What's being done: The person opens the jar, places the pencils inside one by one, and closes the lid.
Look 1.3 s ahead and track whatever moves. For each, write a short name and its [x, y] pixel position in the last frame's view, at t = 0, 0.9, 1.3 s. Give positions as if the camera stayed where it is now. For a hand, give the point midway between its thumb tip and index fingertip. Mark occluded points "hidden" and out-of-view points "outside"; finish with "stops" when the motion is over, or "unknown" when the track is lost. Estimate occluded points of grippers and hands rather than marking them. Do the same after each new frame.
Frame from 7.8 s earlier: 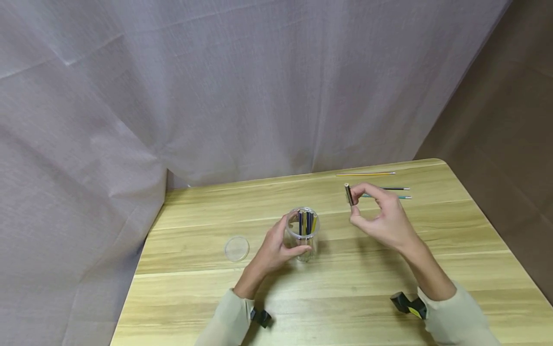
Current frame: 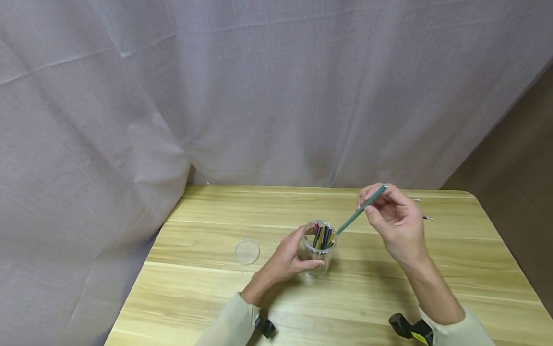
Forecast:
teal green pencil: [360, 210] [328, 234] hidden
right hand: [371, 203] [336, 234] [337, 235]

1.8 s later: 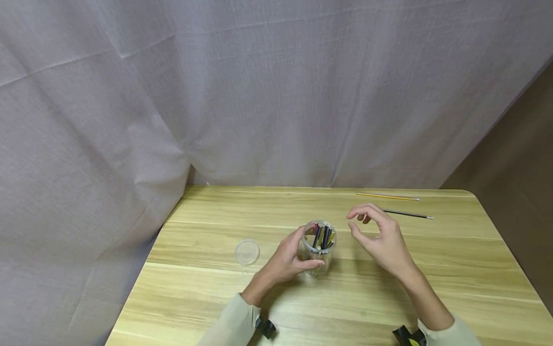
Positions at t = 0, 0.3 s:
right hand: [358, 221] [377, 208]

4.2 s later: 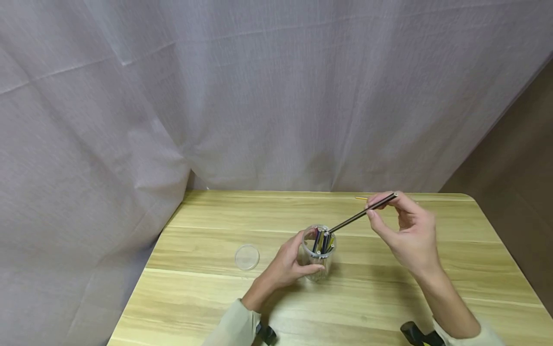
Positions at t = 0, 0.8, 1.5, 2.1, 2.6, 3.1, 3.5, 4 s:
black pencil: [361, 214] [332, 232] [327, 244] hidden hidden hidden hidden hidden
right hand: [379, 209] [346, 229] [343, 234] [339, 239] [339, 240] [351, 231] [371, 207] [384, 199]

